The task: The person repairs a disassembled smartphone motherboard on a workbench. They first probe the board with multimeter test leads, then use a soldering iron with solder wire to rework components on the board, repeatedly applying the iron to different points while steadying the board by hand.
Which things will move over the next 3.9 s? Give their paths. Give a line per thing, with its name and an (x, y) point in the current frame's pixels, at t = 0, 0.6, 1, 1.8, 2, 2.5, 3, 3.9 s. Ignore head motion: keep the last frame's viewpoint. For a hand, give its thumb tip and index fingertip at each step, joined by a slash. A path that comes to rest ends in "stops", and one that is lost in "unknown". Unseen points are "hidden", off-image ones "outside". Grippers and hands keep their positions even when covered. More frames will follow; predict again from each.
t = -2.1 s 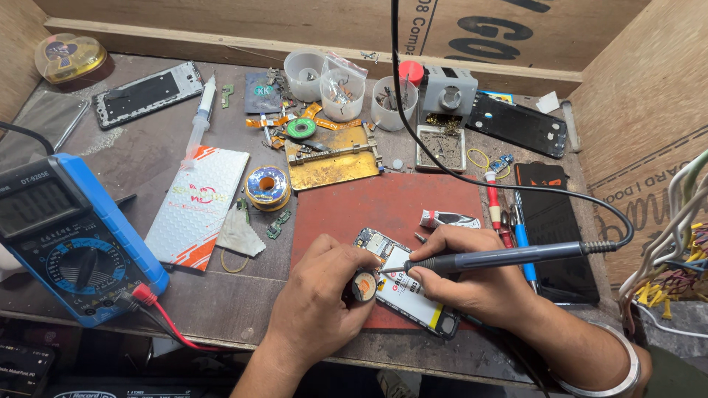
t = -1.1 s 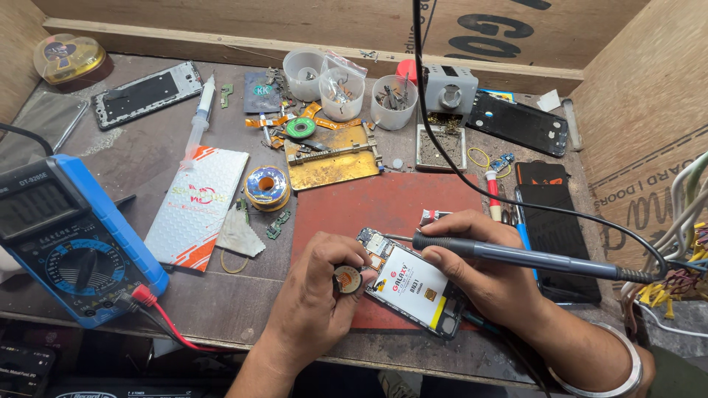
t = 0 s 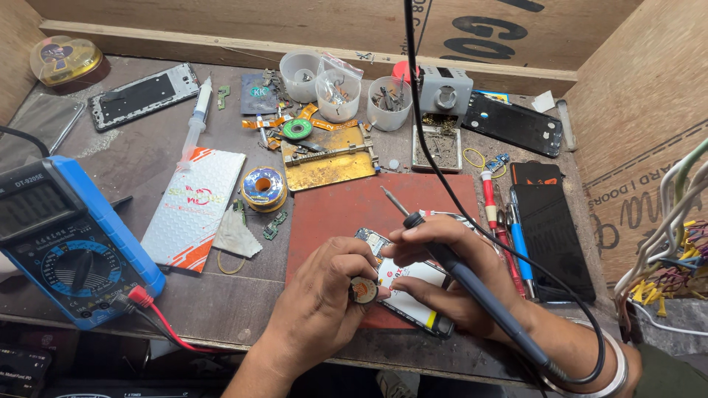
grey-blue soldering iron: (478, 290) (474, 297) (476, 297) (505, 266) (506, 266) (503, 277) (505, 281) (494, 285)
small wire spool with orange label: (362, 290) (362, 297) (353, 299) (349, 288) (347, 290) (350, 286) (357, 285) (357, 284)
left hand: (382, 296)/(366, 270) (373, 306)/(380, 285) (370, 303)/(370, 287) (360, 290)/(362, 270) (358, 294)/(360, 250) (361, 290)/(359, 237) (366, 290)/(370, 243) (366, 289)/(372, 243)
right hand: (399, 291)/(407, 236) (399, 291)/(405, 254) (400, 290)/(405, 258) (419, 260)/(419, 234) (418, 264)/(419, 240) (412, 278)/(421, 263) (412, 283)/(419, 264) (407, 286)/(417, 268)

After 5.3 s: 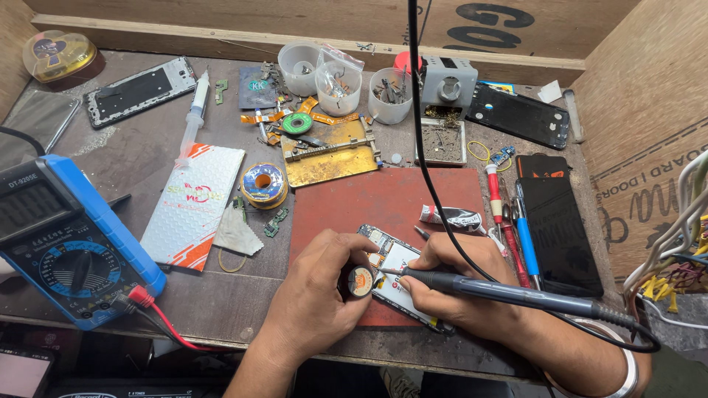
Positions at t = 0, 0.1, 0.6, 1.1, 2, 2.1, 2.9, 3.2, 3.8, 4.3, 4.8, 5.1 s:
left hand: (367, 286)/(369, 247) (368, 286)/(367, 251) (370, 284)/(361, 256) stops

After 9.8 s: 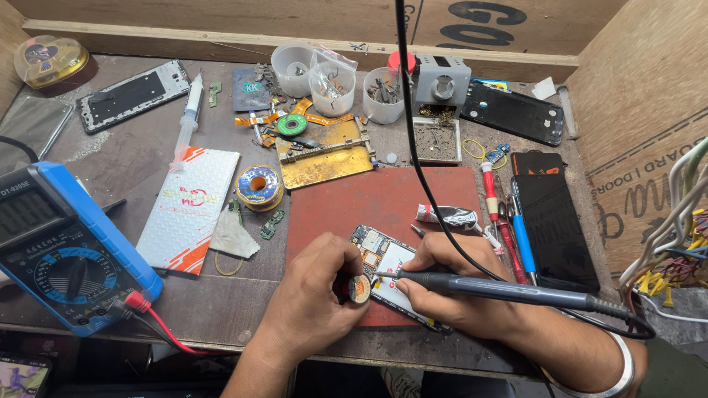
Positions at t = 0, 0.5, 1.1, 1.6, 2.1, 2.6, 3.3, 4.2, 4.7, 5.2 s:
small wire spool with orange label: (357, 289) (358, 289) (358, 289) (357, 289) (357, 289) (357, 290) (356, 289) (355, 290) (355, 289) (339, 281)
left hand: (365, 289)/(354, 267) (365, 290)/(354, 267) (365, 290)/(354, 265) (365, 289)/(354, 266) (366, 290)/(355, 266) (366, 290)/(355, 266) (364, 287)/(353, 265) (364, 289)/(353, 267) (363, 288)/(352, 266) (355, 282)/(334, 261)
right hand: (404, 288)/(413, 269) (404, 287)/(412, 269) (404, 287)/(413, 268) (404, 287)/(413, 270) (403, 287)/(414, 270) (404, 286)/(414, 269) (407, 284)/(418, 265) (403, 286)/(414, 269) (409, 281)/(420, 264) (417, 260)/(428, 235)

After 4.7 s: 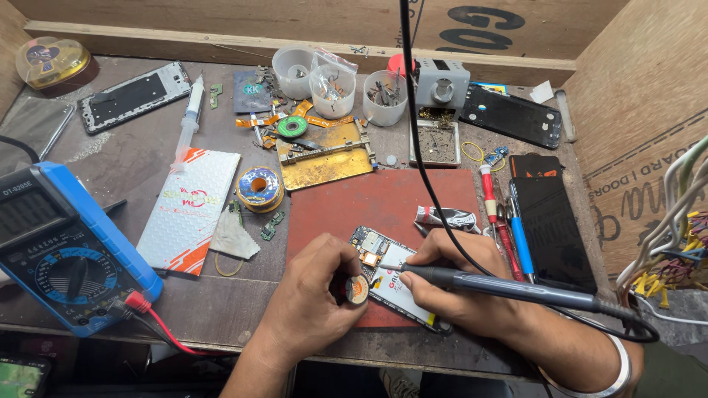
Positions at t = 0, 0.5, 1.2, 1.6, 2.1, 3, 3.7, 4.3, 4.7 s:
grey-blue soldering iron: (498, 287) (503, 295) (503, 356) (545, 396) (527, 333) (489, 260) (528, 240) (528, 233) (522, 234)
small wire spool with orange label: (355, 290) (339, 282) (326, 294) (332, 303) (330, 299) (335, 286) (336, 277) (340, 282) (342, 284)
opened smartphone with white battery: (398, 281) (401, 285) (403, 301) (407, 295) (405, 283) stops
left hand: (363, 289)/(352, 266) (356, 283)/(334, 261) (350, 299)/(325, 279) (358, 305)/(331, 287) (356, 301)/(329, 283) (359, 287)/(334, 270) (358, 278)/(333, 261) (364, 281)/(341, 265) (365, 283)/(343, 267)
right hand: (409, 281)/(420, 265) (416, 261)/(428, 236) (433, 338)/(424, 289) (469, 360)/(461, 304) (465, 307)/(452, 260) (413, 268)/(398, 228) (442, 236)/(444, 205) (445, 218)/(445, 194) (442, 223)/(441, 196)

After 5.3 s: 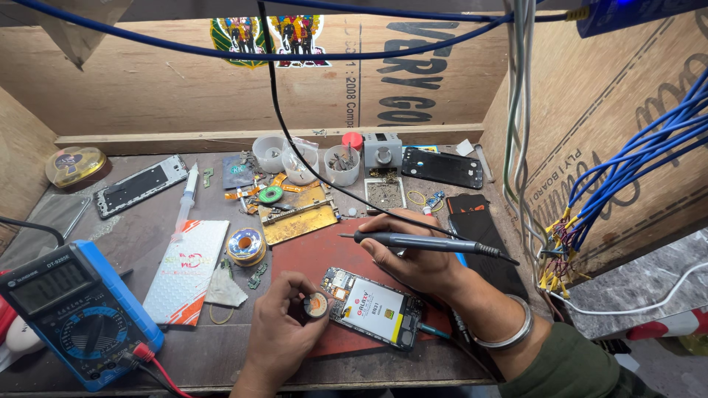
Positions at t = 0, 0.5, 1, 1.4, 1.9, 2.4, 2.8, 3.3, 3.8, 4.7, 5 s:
grey-blue soldering iron: (418, 241) (405, 260) (386, 284) (388, 284) (391, 274) (436, 208) (409, 189) (407, 196) (403, 202) (403, 193) (407, 194)
small wire spool with orange label: (314, 305) (314, 301) (316, 302) (314, 303) (314, 303) (311, 308) (305, 316) stops
left hand: (332, 304)/(312, 293) (332, 300)/(312, 288) (333, 301)/(313, 292) (332, 301)/(312, 292) (330, 302)/(311, 292) (327, 307)/(308, 298) (322, 317)/(302, 305) (321, 325)/(300, 313) stops
right hand: (365, 245)/(363, 230) (359, 255)/(348, 235) (358, 279)/(334, 260) (358, 281)/(333, 263) (356, 268)/(336, 244) (396, 195)/(387, 184) (384, 187)/(386, 176) (393, 201)/(381, 183) (393, 204)/(381, 188) (388, 199)/(384, 182) (384, 196)/(391, 180)

